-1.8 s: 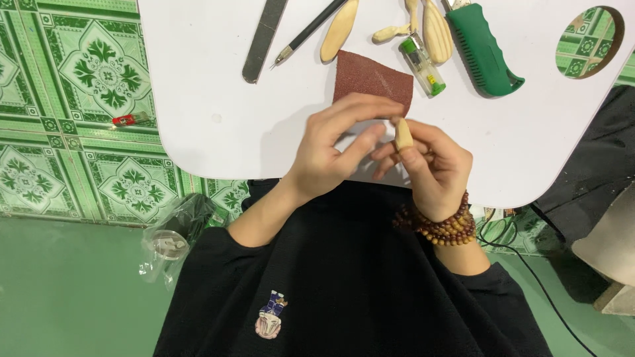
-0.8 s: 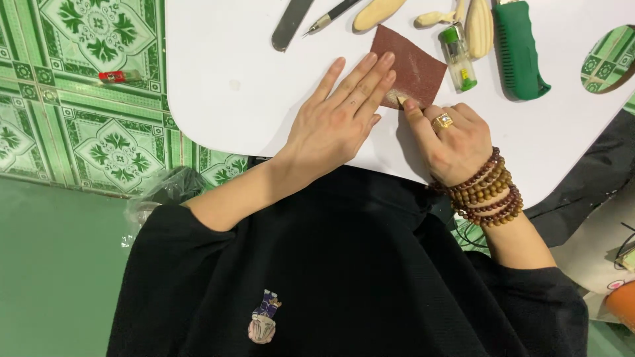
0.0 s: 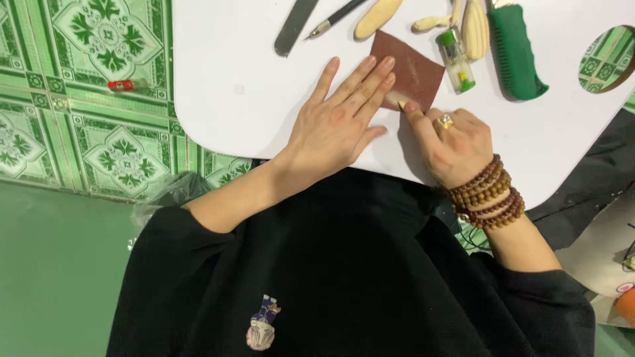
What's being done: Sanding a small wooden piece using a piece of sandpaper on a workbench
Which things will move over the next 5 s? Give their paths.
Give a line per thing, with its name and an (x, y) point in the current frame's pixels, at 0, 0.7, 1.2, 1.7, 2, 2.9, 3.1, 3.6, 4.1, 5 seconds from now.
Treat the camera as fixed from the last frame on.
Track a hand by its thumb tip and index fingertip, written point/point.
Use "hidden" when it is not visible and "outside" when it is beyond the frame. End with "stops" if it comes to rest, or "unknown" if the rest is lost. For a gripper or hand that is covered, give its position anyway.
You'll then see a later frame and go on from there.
reddish-brown sandpaper: (405, 74) (409, 78) (411, 80) (411, 82) (410, 83) (410, 86) (409, 86) (409, 86) (410, 88) (409, 92)
left hand: (388, 128)/(392, 73) (395, 143)/(395, 75) (394, 144)/(399, 76) (394, 143)/(400, 76) (394, 143)/(399, 79) (395, 144)/(398, 80) (394, 144)/(399, 81) stops
right hand: (420, 116)/(410, 103) (423, 117)/(412, 104) (410, 116)/(411, 101) (407, 118)/(416, 115) (409, 122)/(412, 120) (408, 124)/(412, 118) (408, 123)/(412, 117) (408, 123)/(413, 113) (409, 122)/(411, 108) (408, 123)/(409, 108)

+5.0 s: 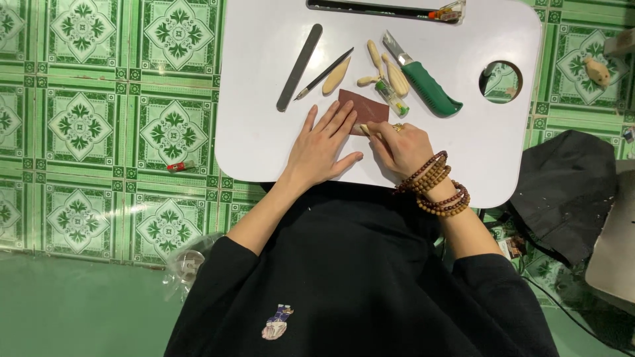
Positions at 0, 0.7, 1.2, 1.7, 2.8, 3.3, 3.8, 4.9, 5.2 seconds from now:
small tapered wooden piece: (365, 130) (368, 147) (367, 147) (367, 145) (367, 132) (367, 144) (369, 141) (403, 149) (399, 154)
reddish-brown sandpaper: (362, 114) (352, 139) (354, 148) (353, 145) (353, 142) (355, 138) stops
left hand: (365, 155)/(357, 113) (354, 154)/(353, 138) (364, 159)/(358, 132) (362, 156)/(356, 122) stops
right hand: (371, 139)/(370, 130) (376, 157)/(374, 151) (369, 158)/(371, 150) (365, 156)/(368, 145) (365, 147)/(366, 132) (365, 157)/(366, 141) (369, 151)/(372, 138) (414, 152)/(401, 144) (403, 156)/(395, 146)

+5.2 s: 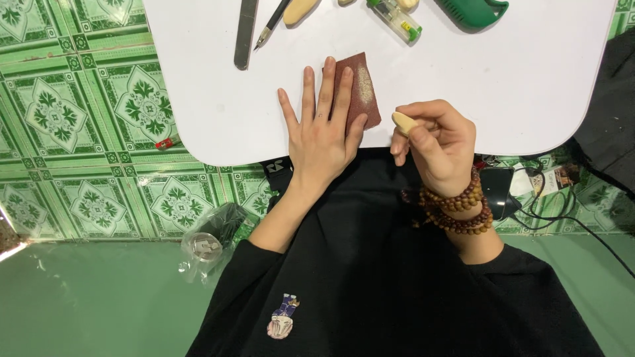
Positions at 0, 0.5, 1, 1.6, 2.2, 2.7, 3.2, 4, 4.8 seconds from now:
small tapered wooden piece: (406, 123) (391, 105) (368, 80) (367, 78) (367, 79) (367, 90) (369, 88) (368, 87) (405, 101)
right hand: (412, 127)/(401, 110) (407, 107)/(398, 95) (373, 90)/(373, 76) (375, 93)/(368, 68) (377, 90)/(368, 68) (380, 102)/(366, 78) (386, 96)/(369, 75) (382, 103)/(370, 80) (416, 107)/(400, 87)

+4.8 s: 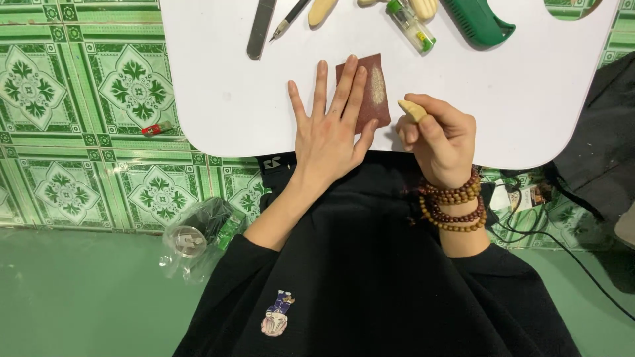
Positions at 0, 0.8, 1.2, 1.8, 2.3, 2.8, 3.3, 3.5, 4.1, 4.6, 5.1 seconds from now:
small tapered wooden piece: (413, 111) (404, 104) (393, 92) (380, 93) (381, 79) (382, 80) (382, 91) (380, 70) (383, 92) (382, 88) (380, 84)
right hand: (423, 118)/(408, 97) (420, 106)/(405, 96) (400, 100)/(403, 86) (385, 114)/(383, 89) (385, 103)/(384, 75) (390, 106)/(385, 77) (385, 111)/(386, 82) (388, 98)/(385, 66) (388, 113)/(386, 86) (390, 92)/(385, 65) (389, 107)/(383, 79)

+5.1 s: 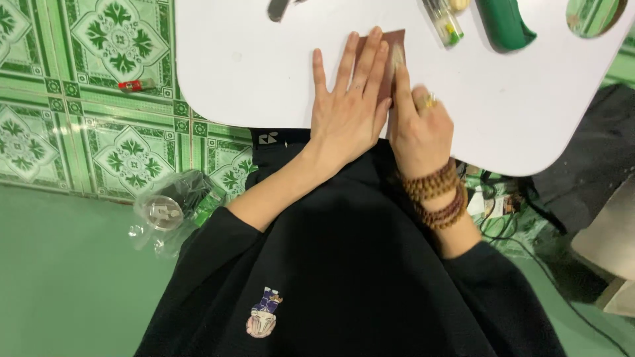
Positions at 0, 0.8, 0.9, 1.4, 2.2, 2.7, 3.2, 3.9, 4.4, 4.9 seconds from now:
small tapered wooden piece: (398, 69) (396, 74) (399, 70) (457, 99) (458, 85) (433, 89) (450, 88) (456, 96) stops
reddish-brown sandpaper: (378, 72) (376, 69) (379, 69) (389, 75) (330, 53) outside (42, 177) (73, 181) (82, 177) (87, 173)
left hand: (389, 98)/(383, 42) (388, 97)/(382, 41) (390, 96)/(384, 40) (396, 117)/(389, 44) (347, 109)/(315, 6) outside (59, 165)/(28, 181) (91, 174)/(59, 182) (102, 175)/(77, 182) (92, 182)/(84, 173)
right hand: (402, 95)/(402, 65) (398, 98)/(400, 70) (406, 92)/(405, 68) (459, 109)/(469, 91) (460, 96)/(470, 83) (439, 100)/(439, 92) (450, 98)/(444, 112) (459, 98)/(449, 122) (461, 101)/(446, 123) (464, 102)/(453, 132)

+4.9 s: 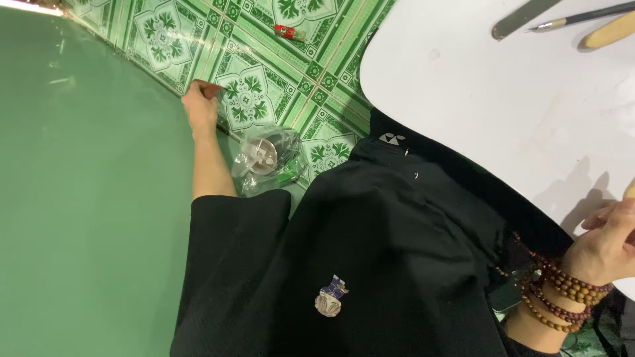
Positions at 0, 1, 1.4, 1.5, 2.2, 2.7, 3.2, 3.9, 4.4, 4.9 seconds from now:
small tapered wooden piece: (630, 192) (632, 187) outside outside outside outside (634, 222) (629, 227) stops
reddish-brown sandpaper: (210, 90) (206, 83) outside outside (589, 121) (598, 123) outside stops
left hand: (210, 99)/(207, 89) (196, 88)/(208, 85) outside outside (518, 148)/(577, 127) (566, 149)/(614, 103) outside (634, 225)/outside outside (634, 228)/outside
right hand: (634, 201)/(598, 225) (633, 204)/(607, 208) outside outside outside outside (628, 231)/(632, 215) (614, 233)/(633, 219) (634, 244)/(613, 227) outside/(603, 229)

